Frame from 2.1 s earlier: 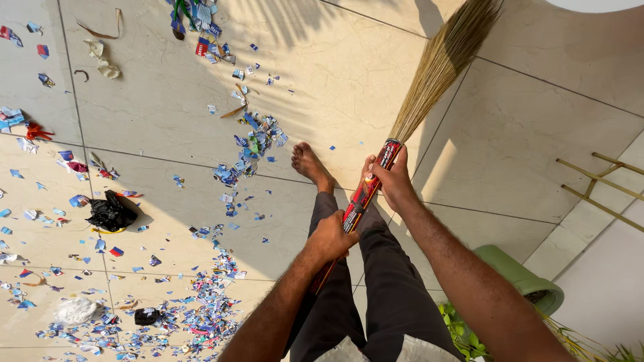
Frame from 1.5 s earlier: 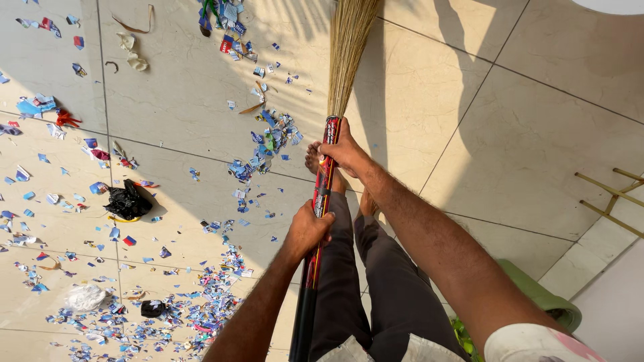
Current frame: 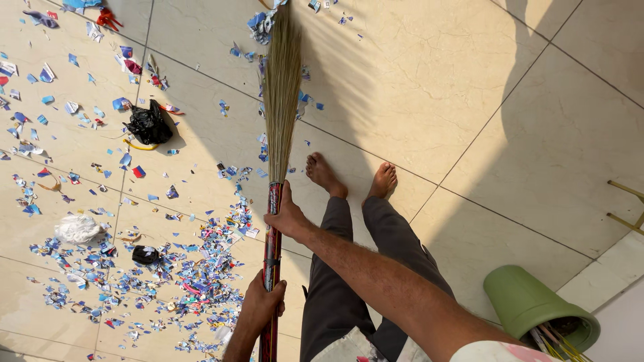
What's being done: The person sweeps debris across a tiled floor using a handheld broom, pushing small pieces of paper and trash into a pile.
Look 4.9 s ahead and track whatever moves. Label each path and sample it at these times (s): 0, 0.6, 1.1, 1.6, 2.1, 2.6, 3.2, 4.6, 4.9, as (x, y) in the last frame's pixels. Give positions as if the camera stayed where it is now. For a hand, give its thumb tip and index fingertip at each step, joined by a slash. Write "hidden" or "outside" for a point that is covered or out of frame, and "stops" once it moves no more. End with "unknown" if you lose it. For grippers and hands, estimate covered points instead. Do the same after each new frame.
grass broom with red and black handle: (277, 184) (410, 89) (340, 28) outside outside outside outside outside outside
left hand: (284, 282)/(277, 284) (379, 177)/(368, 177) (357, 131)/(347, 139) (422, 51)/(401, 54) (373, 8)/(352, 19) outside outside outside outside
right hand: (266, 219)/(291, 182) (386, 116)/(402, 99) (322, 72)/(347, 39) outside outside outside outside outside outside

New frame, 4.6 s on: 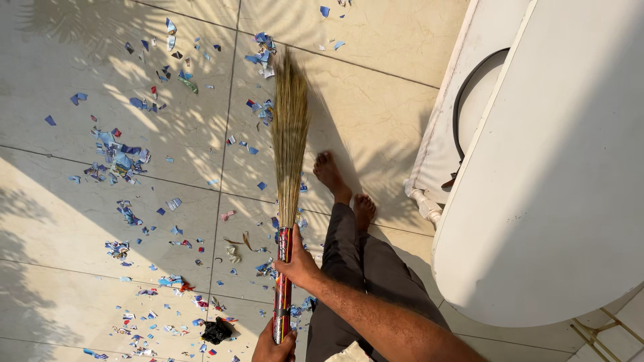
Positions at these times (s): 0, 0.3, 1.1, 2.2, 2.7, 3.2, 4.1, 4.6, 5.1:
grass broom with red and black handle: (286, 228) (337, 185) (300, 147) (325, 59) outside outside outside outside outside
left hand: (295, 330)/(289, 314) (317, 285)/(311, 269) (308, 256)/(302, 253) (343, 173)/(328, 176) (431, 8)/outside outside outside outside outside
right hand: (276, 265)/(299, 222) (318, 215)/(350, 184) (287, 180)/(315, 143) (310, 101)/(337, 68) outside outside outside outside outside

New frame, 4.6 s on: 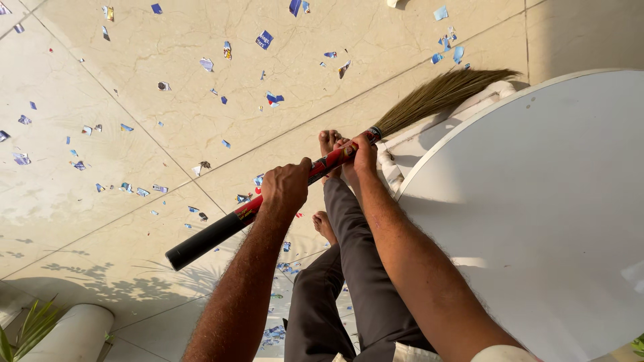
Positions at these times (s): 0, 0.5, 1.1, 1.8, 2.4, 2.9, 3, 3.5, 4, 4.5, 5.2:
grass broom with red and black handle: (372, 136) (320, 149) (298, 202) (229, 225) (408, 101) (287, 118) (252, 133) (307, 117) (325, 30) (205, 53) outside
left hand: (298, 178)/(303, 170) (275, 235)/(266, 225) (268, 304)/(257, 294) (235, 336)/(224, 327) (342, 195)/(328, 178) (274, 228)/(253, 227) (248, 253)/(229, 256) (254, 258)/(237, 241) (297, 150)/(274, 150) (212, 210)/(206, 211) (323, 53)/(295, 62)
right hand: (354, 137)/(351, 139) (296, 170)/(313, 158) (276, 231)/(300, 205) (217, 264)/(234, 234) (378, 117)/(384, 119) (267, 152)/(284, 130) (231, 169)/(249, 146) (273, 150)/(303, 126) (293, 71)/(311, 56) (192, 116)/(235, 76) outside

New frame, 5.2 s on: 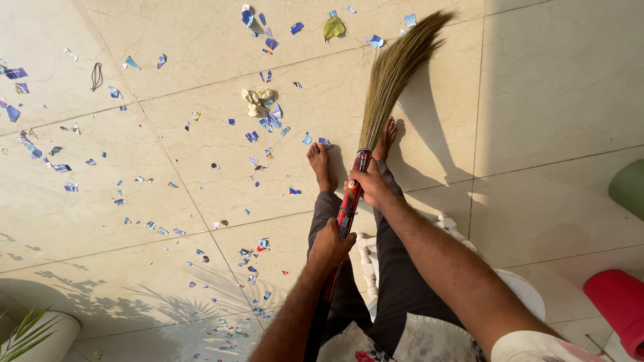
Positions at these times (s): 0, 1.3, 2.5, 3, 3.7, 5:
grass broom with red and black handle: (364, 153) (337, 86) (330, 79) (337, 6) outside outside
left hand: (354, 234)/(336, 228) (348, 178)/(333, 182) (348, 166)/(328, 171) (380, 124)/(360, 135) (337, 45)/(317, 63) outside
right hand: (349, 173)/(359, 161) (325, 122)/(333, 106) (321, 115)/(330, 99) (332, 55)/(345, 29) (304, 6)/outside outside

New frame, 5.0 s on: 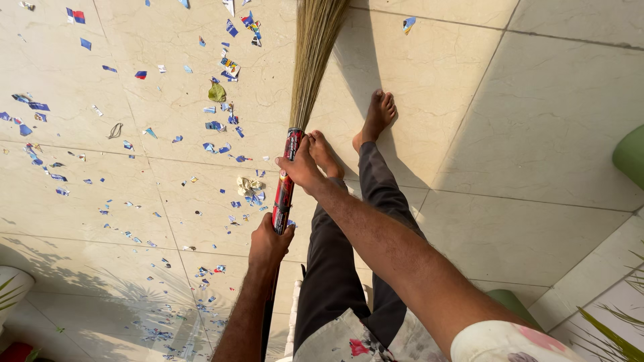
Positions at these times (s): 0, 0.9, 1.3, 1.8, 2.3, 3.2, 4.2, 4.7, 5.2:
grass broom with red and black handle: (296, 132) (337, 152) (261, 153) (412, 62) (333, 52) (413, 36) outside outside outside
left hand: (293, 225)/(279, 224) (315, 239)/(302, 232) (272, 243)/(264, 242) (350, 142)/(346, 120) (326, 150)/(313, 145) (358, 131)/(345, 119) (372, 50)/(361, 39) (365, 33)/(341, 34) (366, 46)/(342, 47)
right hand: (278, 159)/(306, 136) (319, 177)/(335, 159) (254, 186)/(274, 154) (390, 78)/(402, 72) (317, 85)/(333, 66) (383, 63)/(401, 51) outside outside outside

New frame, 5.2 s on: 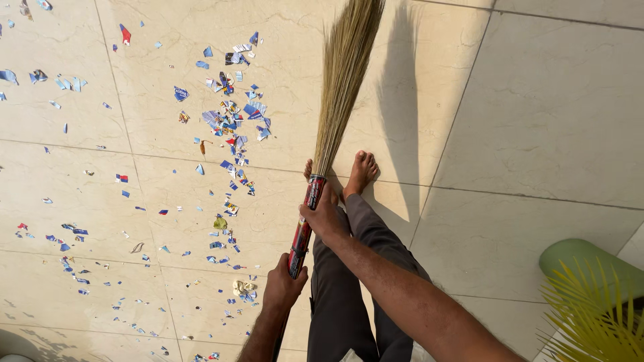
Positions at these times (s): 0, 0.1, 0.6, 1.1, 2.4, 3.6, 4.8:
grass broom with red and black handle: (318, 178) (355, 155) (380, 78) (265, 123) (303, 37) outside outside
left hand: (306, 268)/(294, 264) (325, 240)/(312, 230) (351, 160)/(337, 152) (267, 215)/(256, 220) (339, 126)/(328, 137) outside outside
right hand: (301, 206)/(328, 179) (332, 177)/(363, 153) (360, 105)/(374, 95) (250, 155)/(278, 123) (298, 82)/(315, 50) outside outside

